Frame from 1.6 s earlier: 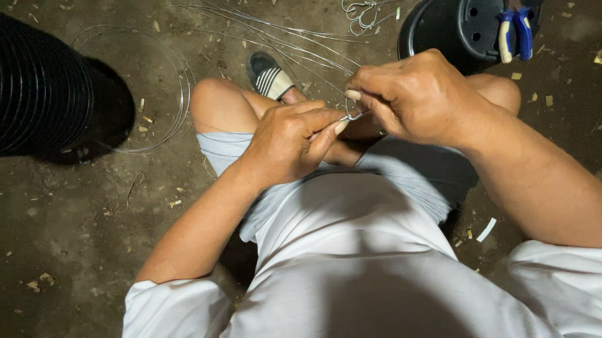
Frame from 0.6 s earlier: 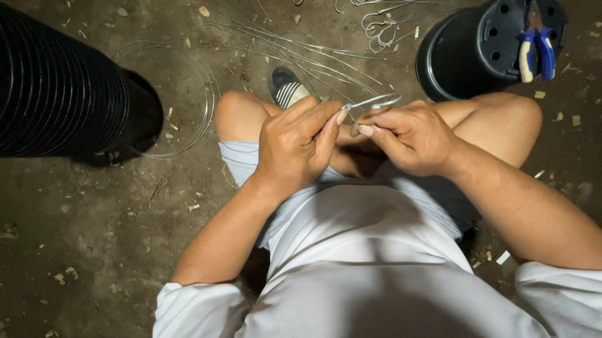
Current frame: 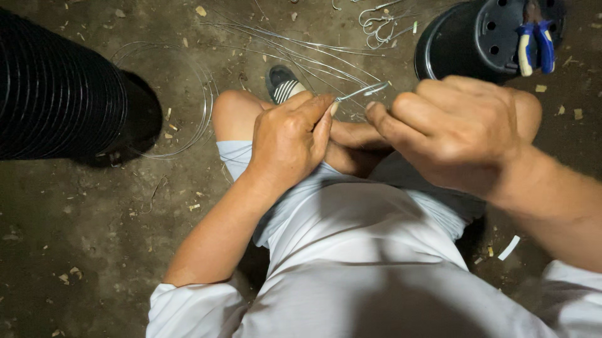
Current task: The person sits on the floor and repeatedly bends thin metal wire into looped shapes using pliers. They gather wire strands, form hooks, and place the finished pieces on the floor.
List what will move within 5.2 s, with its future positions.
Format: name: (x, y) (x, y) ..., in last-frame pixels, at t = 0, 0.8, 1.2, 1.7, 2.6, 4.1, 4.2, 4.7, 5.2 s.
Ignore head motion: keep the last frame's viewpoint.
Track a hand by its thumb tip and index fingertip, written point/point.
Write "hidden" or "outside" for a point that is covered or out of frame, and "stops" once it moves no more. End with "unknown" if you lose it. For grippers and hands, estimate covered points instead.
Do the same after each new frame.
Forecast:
wire hook with attached wire strands: (340, 100) (338, 103) (343, 107) (361, 136) (373, 139) (373, 115) (374, 114) (369, 128) (373, 128)
left hand: (335, 110)/(336, 100) (327, 113)/(329, 104) (329, 121)/(335, 104) (343, 146)/(349, 134) (359, 147)/(371, 135) (358, 127)/(364, 112) (358, 128)/(364, 111) (353, 133)/(360, 123) (358, 124)/(370, 103)
right hand: (384, 122)/(376, 110) (362, 123)/(357, 118) (377, 125)/(387, 121) (360, 99)/(359, 93) (410, 140)/(393, 131) (394, 135)/(385, 129) (397, 128)/(386, 125) (407, 125)/(395, 116) (402, 124)/(386, 137)

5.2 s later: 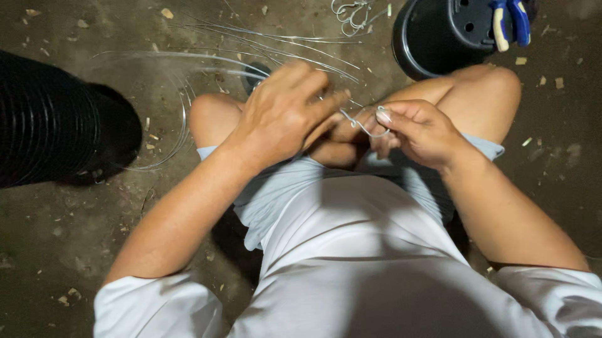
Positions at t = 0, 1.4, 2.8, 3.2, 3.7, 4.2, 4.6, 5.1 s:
wire hook with attached wire strands: (353, 122) (259, 108) (260, 113) (255, 121) (283, 137) (265, 123) (255, 124) (273, 144)
pliers with blue and cream handles: (508, 11) outside (307, 148) (310, 163) (335, 164) (318, 154) (299, 163) (329, 156)
left hand: (333, 120)/(343, 98) (276, 107)/(279, 107) (265, 120)/(264, 107) (258, 132)/(263, 123) (257, 151)/(273, 163) (264, 145)/(247, 125) (258, 135)/(253, 132) (268, 156)/(283, 166)
right hand: (383, 114)/(369, 128) (515, 9)/outside (343, 145)/(353, 142) (352, 161)/(366, 157) (371, 159)/(372, 155) (362, 152)/(373, 148) (350, 156)/(357, 150) (369, 151)/(381, 147)

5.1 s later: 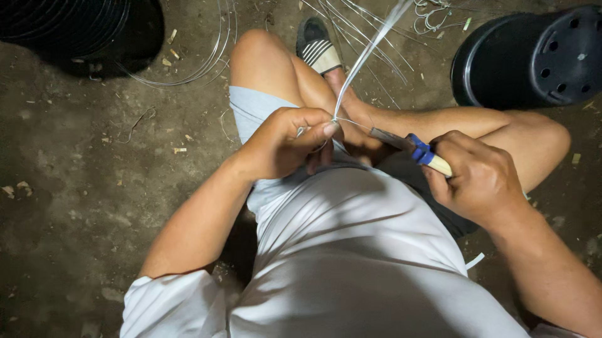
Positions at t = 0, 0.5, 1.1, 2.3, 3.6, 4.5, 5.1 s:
wire hook with attached wire strands: (336, 116) (341, 109) (322, 78) (347, 84) (349, 104) (345, 83) (351, 84)
pliers with blue and cream handles: (420, 152) (418, 151) (399, 133) (424, 129) (422, 139) (414, 127) (418, 124)
left hand: (333, 126)/(339, 143) (343, 125)/(346, 125) (317, 94)/(316, 87) (330, 87)/(348, 100) (340, 116)/(351, 132) (339, 94)/(349, 99) (341, 94)/(356, 95)
right hand: (425, 161)/(440, 162) (418, 162)/(423, 161) (405, 148)/(416, 140) (427, 138)/(440, 134) (428, 141)/(431, 142) (420, 139)/(431, 135) (430, 138)/(440, 128)

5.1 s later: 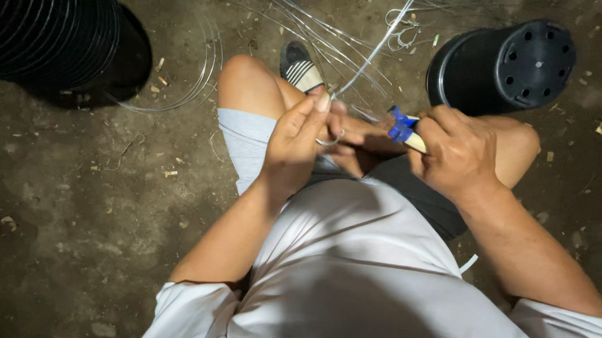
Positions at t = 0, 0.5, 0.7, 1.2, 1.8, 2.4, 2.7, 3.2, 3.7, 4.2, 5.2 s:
wire hook with attached wire strands: (336, 95) (328, 89) (328, 97) (344, 122) (340, 105) (361, 113) (354, 108) (338, 100) (344, 120) (359, 119) (362, 129)
pliers with blue and cream handles: (402, 129) (389, 126) (393, 130) (400, 142) (397, 135) (404, 140) (404, 137) (384, 130) (395, 143) (405, 143) (407, 153)
left hand: (327, 104)/(341, 104) (330, 105)/(322, 87) (322, 113)/(323, 94) (334, 127)/(346, 145) (340, 115)/(334, 109) (345, 119)/(357, 134) (351, 116)/(357, 118) (335, 127)/(330, 92) (340, 130)/(351, 140) (353, 129)/(349, 112) (344, 131)/(350, 158)
right hand: (414, 141)/(422, 131) (399, 140)/(411, 136) (406, 145)/(417, 138) (405, 143)/(412, 146) (404, 145)/(413, 141) (407, 142)/(413, 142) (407, 142)/(413, 140) (394, 147)/(404, 140) (405, 151)/(413, 148) (407, 151)/(417, 150) (413, 154)/(421, 160)

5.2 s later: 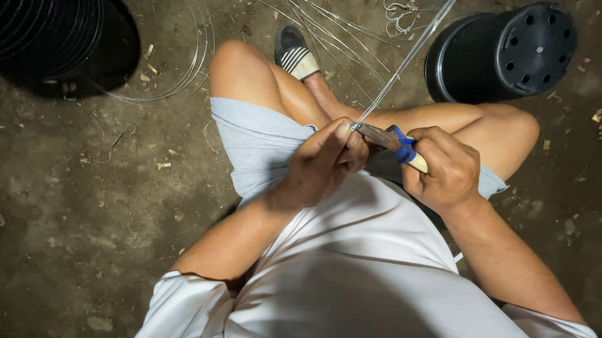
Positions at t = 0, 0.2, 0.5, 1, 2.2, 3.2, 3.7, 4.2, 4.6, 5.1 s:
wire hook with attached wire strands: (357, 124) (359, 122) (362, 117) (360, 123) (365, 116) (364, 115) (365, 112) (367, 112) (360, 101) (360, 102)
pliers with blue and cream handles: (404, 147) (404, 146) (402, 144) (407, 152) (396, 148) (394, 149) (393, 147) (395, 145) (390, 136) (388, 137)
left hand: (339, 126)/(346, 154) (340, 123)/(346, 156) (353, 125)/(359, 138) (353, 134)/(351, 125) (355, 130)/(356, 126) (351, 122)/(365, 136) (353, 119)/(366, 134) (351, 116)/(367, 130) (352, 132)/(345, 96) (349, 121)/(348, 112)
right hand: (409, 149)/(417, 155) (411, 148)/(415, 150) (405, 146)/(411, 147) (409, 155)/(414, 156) (387, 163)/(386, 145) (388, 159)/(388, 148) (384, 158)/(382, 144) (389, 153)/(390, 143) (386, 147)/(390, 141) (379, 149)/(380, 135)

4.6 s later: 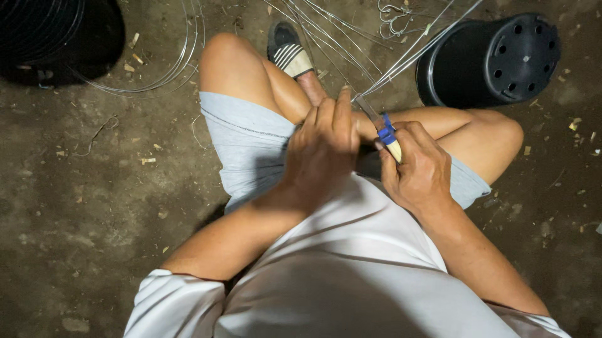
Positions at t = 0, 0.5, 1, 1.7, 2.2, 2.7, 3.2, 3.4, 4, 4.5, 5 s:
wire hook with attached wire strands: (359, 97) (359, 98) (365, 106) (367, 113) (365, 113) (366, 113) (368, 112) (365, 101) (384, 98) (384, 92) (392, 92)
pliers with blue and cream handles: (387, 134) (385, 135) (394, 142) (394, 149) (394, 150) (388, 150) (399, 137) (410, 128) (496, 78) (520, 62) (487, 104)
left hand: (350, 128)/(345, 91) (348, 117)/(346, 108) (360, 119)/(355, 132) (358, 118)/(367, 146) (352, 118)/(364, 145) (351, 118)/(366, 140) (357, 124)/(373, 120) (361, 117)/(370, 112) (383, 107)/(383, 89) (380, 106)/(387, 85) (385, 98)/(391, 86)
right hand: (383, 145)/(387, 139) (376, 147)/(376, 133) (384, 149)/(383, 138) (381, 158)/(381, 145) (380, 157)/(381, 151) (375, 161)/(370, 153) (389, 150)/(388, 142) (399, 141)/(395, 137) (483, 96)/(496, 101) (512, 78)/(527, 78) (477, 116)/(464, 117)

